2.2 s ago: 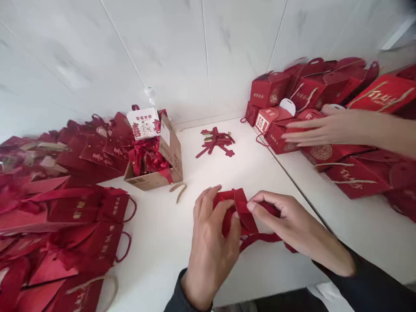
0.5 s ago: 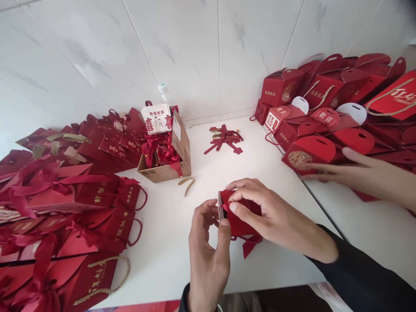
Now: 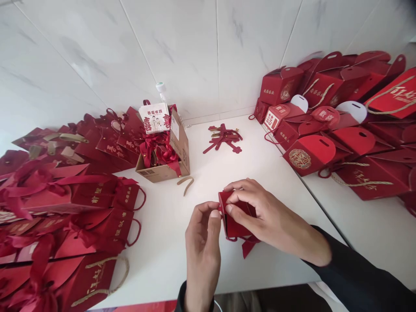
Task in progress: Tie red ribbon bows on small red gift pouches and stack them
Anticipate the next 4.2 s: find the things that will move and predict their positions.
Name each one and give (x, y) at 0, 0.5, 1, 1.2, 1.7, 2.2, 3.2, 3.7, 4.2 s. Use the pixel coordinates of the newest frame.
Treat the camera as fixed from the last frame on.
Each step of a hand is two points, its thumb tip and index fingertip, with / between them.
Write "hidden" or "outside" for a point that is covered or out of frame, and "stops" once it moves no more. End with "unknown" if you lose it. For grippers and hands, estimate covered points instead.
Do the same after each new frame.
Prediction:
small red gift pouch: (240, 214) (245, 213) (248, 212) (248, 212) (248, 212) (249, 215) stops
red satin ribbon: (222, 211) (214, 210) (212, 212) (212, 212) (259, 207) (253, 209) (254, 206) (253, 210) (257, 207)
left hand: (215, 209)/(219, 209) (185, 211)/(188, 217) (150, 230)/(147, 236) (191, 225)/(201, 231) (220, 200)/(225, 200) (220, 203)/(222, 201) (230, 207)/(226, 213) (230, 205)/(223, 196) (229, 205)/(224, 208)
right hand: (228, 206)/(229, 215) (244, 212)/(237, 188) (275, 217)/(270, 196) (273, 222)/(272, 217) (279, 208)/(281, 229) (276, 201)/(282, 222) (278, 189)/(281, 211) (271, 203)/(276, 213) (280, 190)/(288, 213)

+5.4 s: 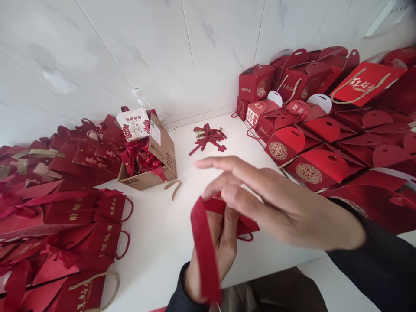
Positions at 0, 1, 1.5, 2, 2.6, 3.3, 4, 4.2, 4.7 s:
red satin ribbon: (208, 217) (223, 210) (227, 205) (225, 210) (228, 213) stops
left hand: (239, 206)/(235, 221) (221, 206)/(231, 202) (224, 205)/(227, 202) (221, 210)/(224, 206) (203, 220)/(207, 223) (193, 222)/(203, 219) (200, 212)/(203, 234) (202, 205)/(201, 228) (204, 223)/(210, 213)
right hand: (222, 201)/(195, 174) (235, 195)/(228, 203) (232, 195)/(235, 205) (239, 208)/(242, 209) (257, 191)/(265, 198) (252, 202)/(250, 206) (252, 204)/(250, 203) (251, 204)/(251, 205) (252, 201)/(245, 201)

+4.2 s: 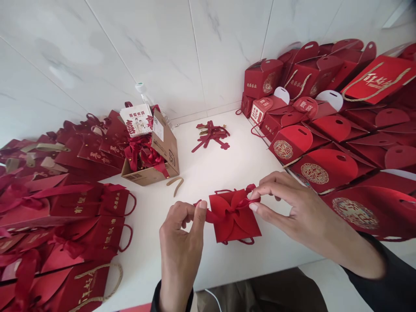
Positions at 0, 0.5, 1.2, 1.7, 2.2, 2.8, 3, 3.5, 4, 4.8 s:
small red gift pouch: (235, 217) (235, 217) (235, 217) (233, 218) (233, 217) (235, 220) (236, 221) (233, 224) (234, 224) (233, 228)
red satin ribbon: (232, 211) (231, 211) (232, 210) (221, 206) (225, 206) (226, 209) (227, 209) (226, 211) (226, 214) (224, 216)
left hand: (203, 202)/(201, 225) (205, 220)/(211, 210) (207, 204)/(203, 213) (216, 204)/(217, 199) (220, 200)/(229, 205) (223, 200)/(225, 213) (231, 201)/(231, 211) (226, 201)/(233, 212) (241, 215)/(243, 228) (229, 208)/(229, 237)
right hand: (253, 202)/(253, 203) (254, 199)/(247, 199) (251, 198)/(247, 199) (226, 207)/(223, 213) (234, 201)/(226, 194) (238, 204)/(230, 201) (237, 208)/(223, 201) (237, 211)/(230, 213) (235, 211)/(225, 219) (235, 211)/(228, 214)

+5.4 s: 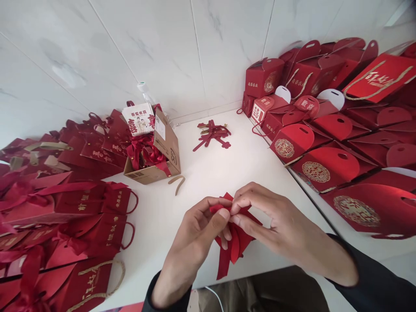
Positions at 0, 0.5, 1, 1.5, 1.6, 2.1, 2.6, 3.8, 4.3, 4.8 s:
red satin ribbon: (227, 217) (227, 217) (228, 217) (226, 220) (227, 220) (226, 221) (227, 221) (227, 229) (226, 232) (234, 223)
left hand: (229, 207)/(235, 208) (234, 217)/(229, 220) (221, 220)/(229, 214) (217, 223)/(222, 220) (215, 223)/(222, 224) (212, 224)/(224, 227) (211, 228)/(221, 226) (204, 242)/(212, 254) (216, 245)/(218, 238) (225, 246)/(228, 233)
right hand: (237, 214)/(235, 218) (238, 224)/(231, 213) (235, 216)/(236, 220) (232, 215)/(227, 220) (231, 216)/(231, 222) (228, 217)/(233, 224) (233, 210)/(239, 220) (245, 203)/(248, 212) (233, 231)/(225, 227) (236, 204)/(236, 216)

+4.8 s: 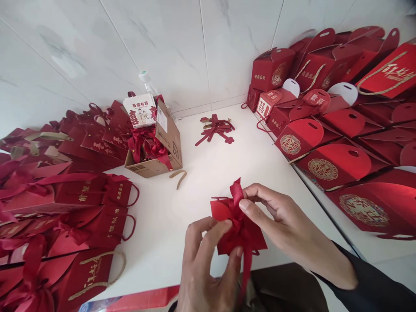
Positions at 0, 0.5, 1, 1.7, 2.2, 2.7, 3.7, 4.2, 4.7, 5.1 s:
small red gift pouch: (237, 226) (238, 226) (238, 227) (238, 226) (238, 226) (239, 228) (239, 228) (238, 227) (243, 243) (252, 251)
red satin ribbon: (237, 218) (239, 220) (238, 225) (238, 225) (238, 225) (239, 226) (236, 225) (236, 225) (242, 241) (249, 251)
left hand: (227, 242)/(231, 229) (220, 237)/(229, 232) (222, 237)/(232, 237) (223, 236)/(231, 238) (221, 237)/(231, 238) (221, 235)/(231, 236) (214, 235)/(220, 242) (222, 254)/(234, 251) (223, 266)/(236, 270) (224, 278)/(230, 279)
right hand: (240, 200)/(240, 212) (253, 197)/(258, 210) (234, 202)/(234, 208) (232, 203)/(232, 208) (232, 197)/(230, 203) (231, 193)/(227, 200) (237, 204)/(247, 210) (246, 201)/(240, 193) (242, 207)/(240, 207) (252, 221)/(245, 212)

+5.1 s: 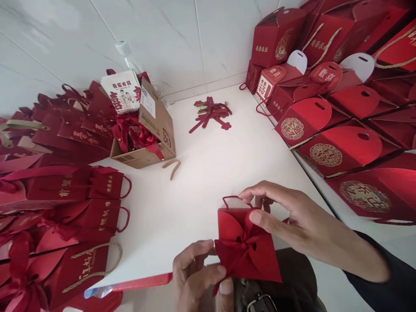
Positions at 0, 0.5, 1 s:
right hand: (248, 214)/(241, 203) (265, 226)/(263, 230) (278, 224)/(270, 218)

